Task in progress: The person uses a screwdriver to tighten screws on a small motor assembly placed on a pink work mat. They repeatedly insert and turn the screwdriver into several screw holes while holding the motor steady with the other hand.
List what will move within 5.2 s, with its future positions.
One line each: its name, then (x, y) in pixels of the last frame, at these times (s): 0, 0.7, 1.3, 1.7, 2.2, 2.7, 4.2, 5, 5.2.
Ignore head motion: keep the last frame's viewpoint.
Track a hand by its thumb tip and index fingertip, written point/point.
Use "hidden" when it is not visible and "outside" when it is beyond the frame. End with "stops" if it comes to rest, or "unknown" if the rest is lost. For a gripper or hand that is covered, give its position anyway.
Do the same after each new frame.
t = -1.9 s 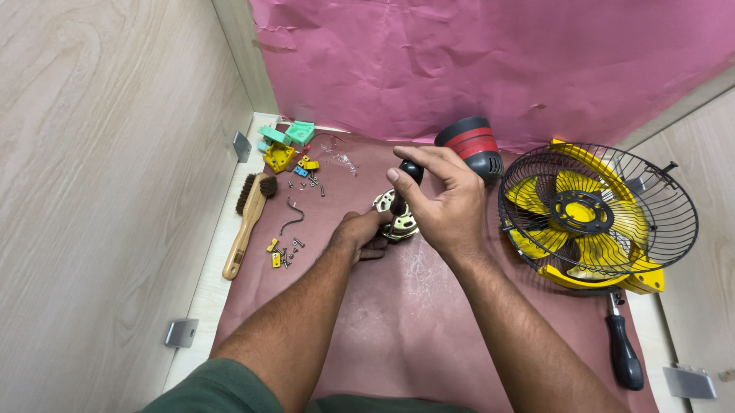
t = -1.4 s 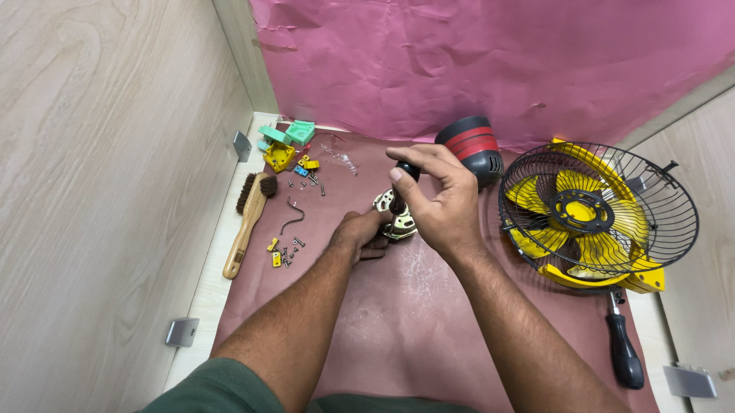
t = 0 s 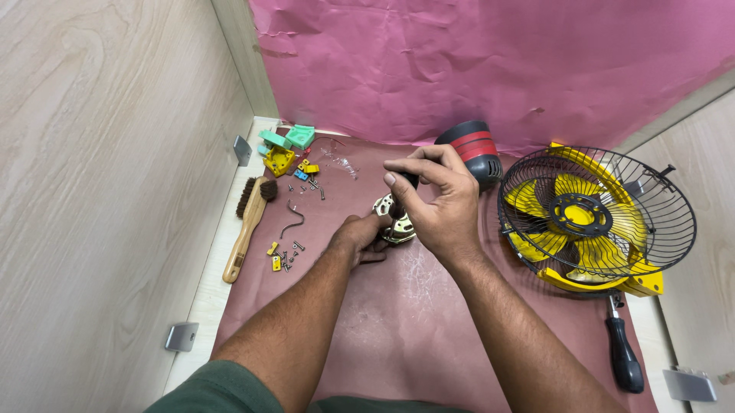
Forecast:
black-handled screwdriver: (399, 203) (399, 203) (402, 202) (403, 205) (406, 205) (404, 209) (432, 187) (444, 202) (444, 204)
left hand: (389, 221)/(391, 230) (389, 220)/(392, 228) (389, 218)/(390, 228) (392, 220)/(392, 230) (392, 219)/(392, 228) (391, 217)/(394, 227) (393, 214)/(384, 235) (402, 254)/(400, 247) (408, 252)/(405, 249)
right hand: (391, 179)/(390, 164) (394, 181)/(396, 160) (399, 176)/(399, 161) (402, 179)/(400, 159) (409, 186)/(401, 167) (403, 190)/(394, 176) (452, 164)/(456, 136) (460, 183)/(467, 160) (460, 186)/(467, 163)

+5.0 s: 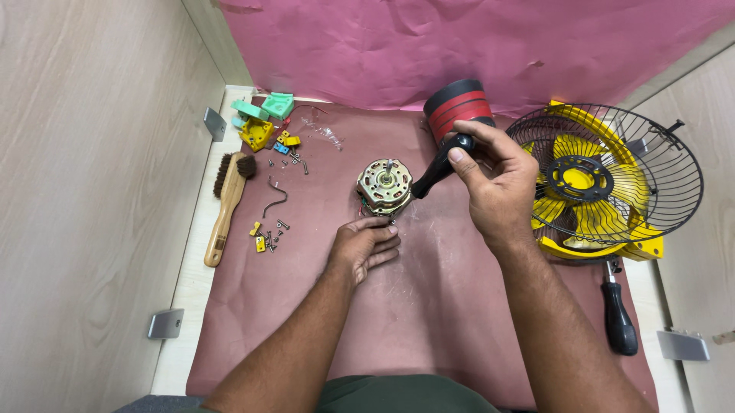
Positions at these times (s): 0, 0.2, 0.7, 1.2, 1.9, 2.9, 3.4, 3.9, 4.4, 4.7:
black-handled screwdriver: (433, 174) (433, 177) (443, 182) (453, 176) (447, 193) (454, 173) (414, 163) (400, 173) (394, 172) (397, 177)
small metal screw: (392, 221) (393, 221) (394, 228) (393, 225) (341, 219) (300, 216) stops
left hand: (391, 229)/(389, 221) (397, 227)/(394, 224) (405, 233)/(391, 228) (396, 229)/(390, 224) (341, 220)/(334, 216) (377, 180)/(353, 172) (379, 183)/(361, 192) stops
right hand: (451, 153)/(458, 126) (451, 157)/(458, 129) (463, 161)/(471, 133) (480, 151)/(491, 121) (466, 171)/(474, 142) (472, 149)/(483, 118) (423, 145)/(432, 112) (399, 162)/(412, 126) (398, 173)/(394, 137) (390, 155)/(402, 132)

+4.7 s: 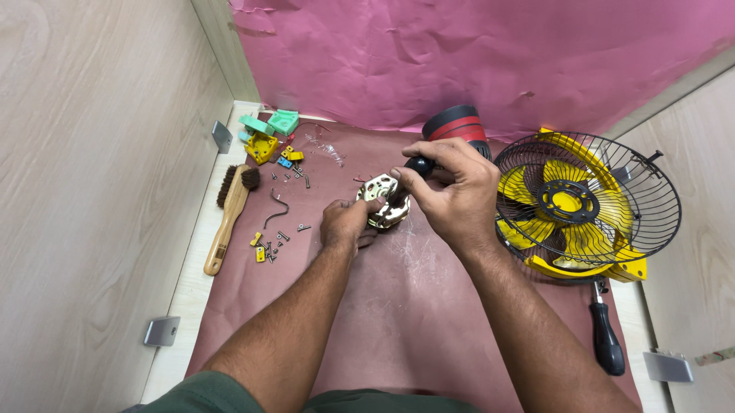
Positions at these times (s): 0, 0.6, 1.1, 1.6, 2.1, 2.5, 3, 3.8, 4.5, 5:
black-handled screwdriver: (402, 190) (400, 190) (407, 182) stops
left hand: (380, 203)/(361, 211) (379, 204)/(370, 208) (382, 197)/(379, 200) (388, 192)/(384, 196) stops
right hand: (395, 169)/(407, 149) (391, 179)/(394, 149) (407, 166)/(406, 135) (414, 161)/(415, 129) (419, 159)/(411, 135) (410, 154)/(415, 136) (409, 153)/(414, 135) (411, 160)/(415, 133) (412, 163)/(410, 137) (414, 164)/(416, 135)

